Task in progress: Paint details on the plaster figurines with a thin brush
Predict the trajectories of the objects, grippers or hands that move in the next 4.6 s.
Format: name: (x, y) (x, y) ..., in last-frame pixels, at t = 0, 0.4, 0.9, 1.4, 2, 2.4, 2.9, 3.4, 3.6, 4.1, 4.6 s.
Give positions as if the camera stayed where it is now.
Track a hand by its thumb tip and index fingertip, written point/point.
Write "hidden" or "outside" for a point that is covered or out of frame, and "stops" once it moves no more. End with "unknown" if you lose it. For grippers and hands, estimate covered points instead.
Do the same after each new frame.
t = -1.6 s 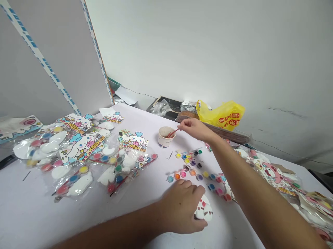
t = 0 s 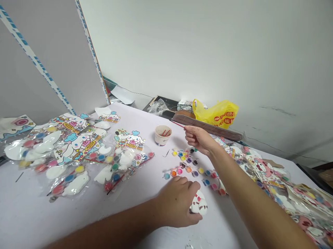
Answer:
thin red paintbrush: (180, 125) (180, 134) (236, 144) (215, 143) (207, 147) (208, 151) (210, 150) (202, 149) (201, 151) (205, 153) (202, 151)
right hand: (183, 130)/(187, 135) (186, 134)/(192, 139) (242, 144)/(244, 159) (220, 143)/(226, 147) (210, 147)/(215, 150) (214, 152)/(217, 154) (215, 150)/(220, 154) (204, 150)/(208, 154) (205, 153)/(208, 156) (208, 155)/(213, 158) (206, 151)/(210, 155)

